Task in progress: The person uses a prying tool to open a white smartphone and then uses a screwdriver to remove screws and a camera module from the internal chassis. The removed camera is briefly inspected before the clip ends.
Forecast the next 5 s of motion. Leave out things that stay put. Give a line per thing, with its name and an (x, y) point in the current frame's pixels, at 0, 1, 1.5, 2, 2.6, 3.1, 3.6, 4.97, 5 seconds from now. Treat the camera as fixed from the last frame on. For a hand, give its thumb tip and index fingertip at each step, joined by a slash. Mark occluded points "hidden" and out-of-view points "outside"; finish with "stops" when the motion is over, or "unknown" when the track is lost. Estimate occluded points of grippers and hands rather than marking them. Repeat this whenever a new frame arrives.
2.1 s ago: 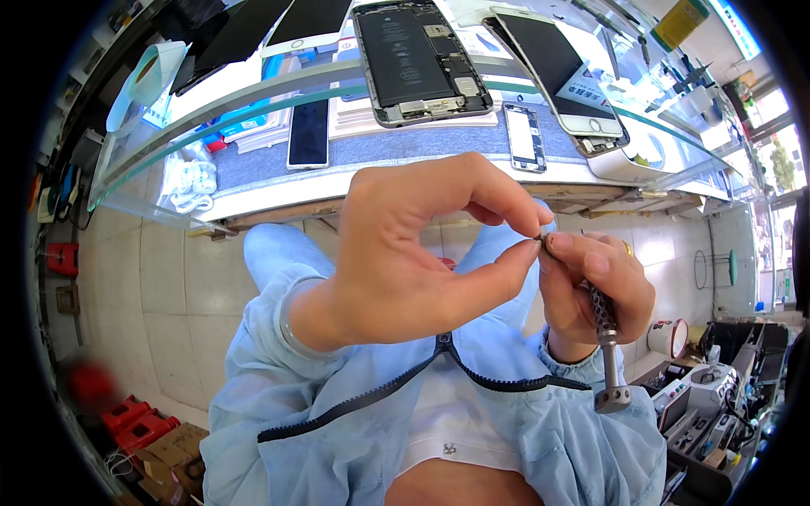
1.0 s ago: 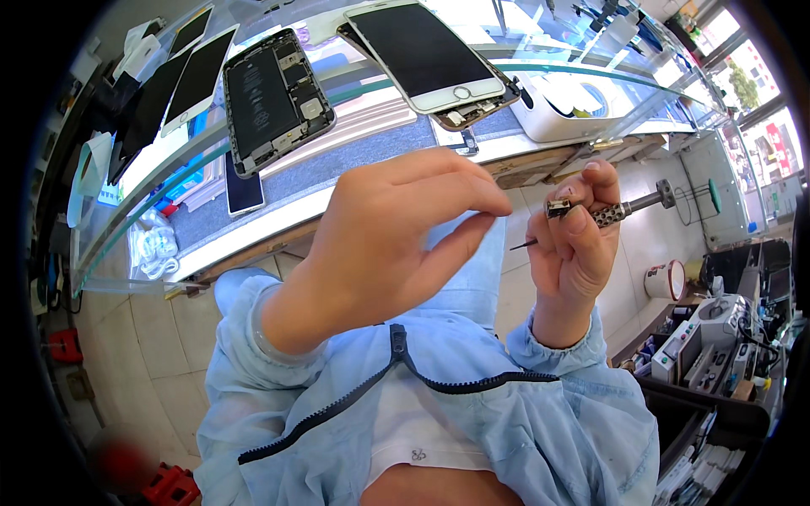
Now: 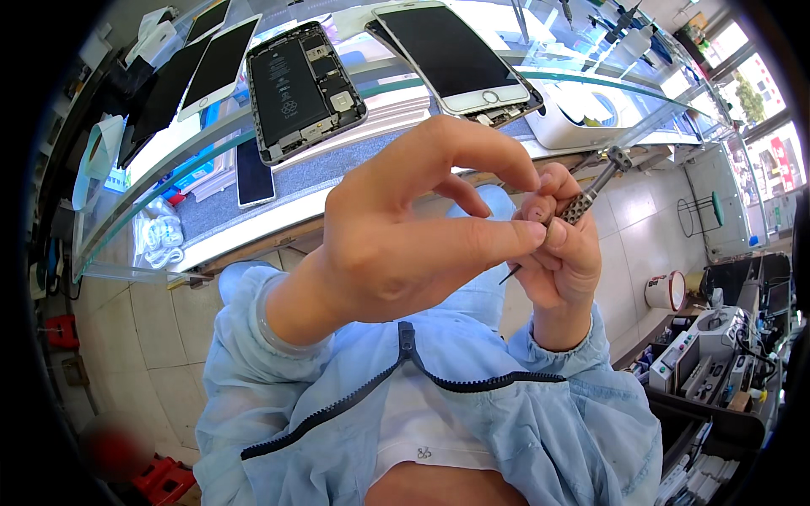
silver precision screwdriver: (576, 209) (559, 195) (520, 195) (512, 199) (526, 196) (525, 196) (527, 202) (519, 308) (519, 309)
small phone camera module: (548, 219) (515, 187) (464, 193) (446, 199) (441, 224) (444, 230) (444, 227) (453, 236) (454, 236)
left hand: (507, 231)/(540, 233) (393, 248)/(406, 232) (435, 216)/(391, 176) (430, 222)/(365, 196) (410, 229)/(349, 209) (414, 235)/(357, 222) (415, 239)/(355, 217) (413, 246)/(355, 220) (413, 246)/(355, 220)
right hand: (550, 230)/(542, 172) (522, 188)/(521, 150) (484, 194)/(479, 155) (464, 202)/(466, 164) (479, 212)/(469, 161) (475, 222)/(472, 178) (483, 219)/(473, 177) (446, 253)/(464, 211) (447, 254)/(465, 212)

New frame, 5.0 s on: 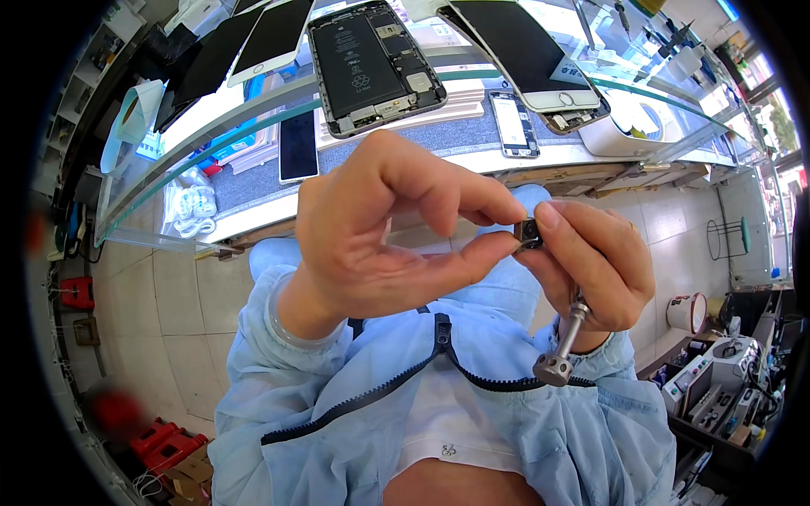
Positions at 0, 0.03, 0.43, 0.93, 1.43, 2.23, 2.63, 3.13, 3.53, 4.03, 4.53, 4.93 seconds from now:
silver precision screwdriver: (578, 311) (579, 311) (584, 318) (592, 329) (596, 302) (607, 264) (598, 282) (591, 299) (579, 321) (583, 323) (594, 299) (595, 294)
small phone camera module: (528, 233) (528, 233) (529, 234) (535, 236) (545, 244) (533, 226) (541, 232) (546, 241) (553, 250) (553, 261) (557, 260) (555, 253)
left hand: (483, 239)/(443, 205) (483, 239)/(443, 205) (486, 239)/(448, 208) (491, 243)/(449, 214) (505, 257)/(463, 216) (490, 241)/(445, 201) (497, 247)/(453, 205) (508, 253)/(465, 213) (520, 262)/(486, 220) (531, 269)/(501, 250) (524, 283)/(502, 264) (521, 270)/(485, 260)
right hand: (512, 249)/(538, 209) (512, 250)/(539, 210) (520, 252)/(543, 227) (515, 272)/(561, 259) (515, 266)/(600, 288) (548, 216)/(569, 194) (532, 251)/(575, 208) (539, 251)/(561, 243) (546, 264)/(559, 268) (550, 272)/(564, 272) (535, 270)/(588, 263) (530, 269)/(585, 255)

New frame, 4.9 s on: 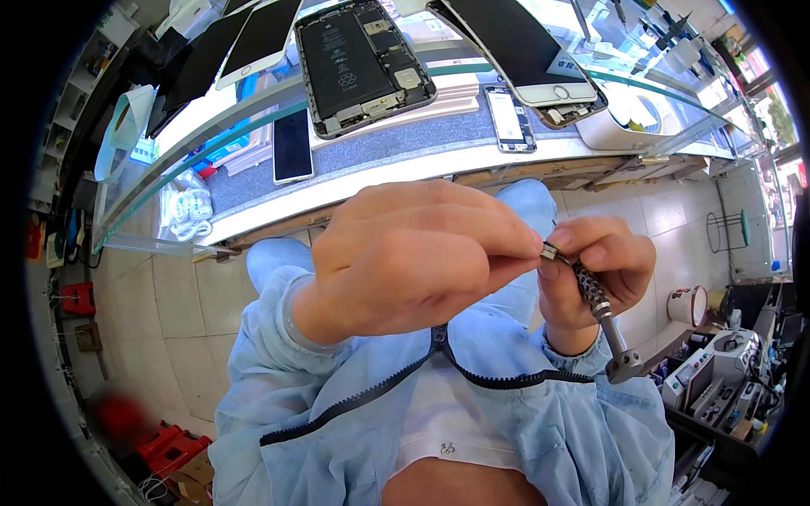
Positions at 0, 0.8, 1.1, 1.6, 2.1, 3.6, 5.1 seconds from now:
silver precision screwdriver: (594, 295) (582, 289) (578, 287) (578, 291) (598, 215) (572, 218) (586, 246)
small phone camera module: (552, 253) (537, 239) (534, 237) (534, 238) (558, 225) (533, 226) (504, 247)
left hand: (517, 270)/(477, 263) (500, 255)/(457, 261) (493, 252)/(453, 254) (479, 230)/(449, 225) (491, 245)/(509, 222) (501, 242)/(496, 221) (486, 268)/(452, 266)
right hand: (526, 269)/(583, 254) (515, 258)/(566, 246) (514, 250)/(562, 241) (515, 254)/(565, 250) (561, 234)/(568, 195) (540, 241)/(548, 204) (508, 254)/(538, 217)

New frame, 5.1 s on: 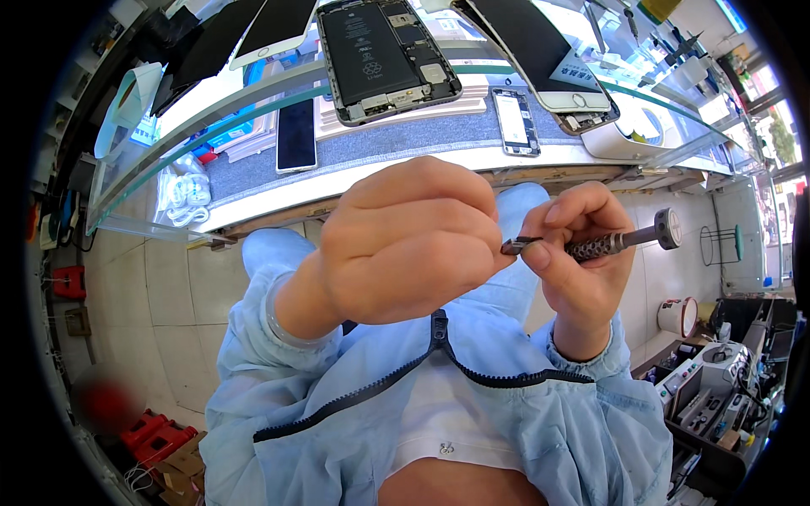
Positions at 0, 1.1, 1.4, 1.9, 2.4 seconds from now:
silver precision screwdriver: (595, 248) outside outside outside outside
small phone camera module: (518, 245) outside outside outside outside
left hand: (497, 265)/(471, 261) (275, 2)/(221, 21) outside outside outside
right hand: (519, 253)/(551, 218) outside outside outside outside

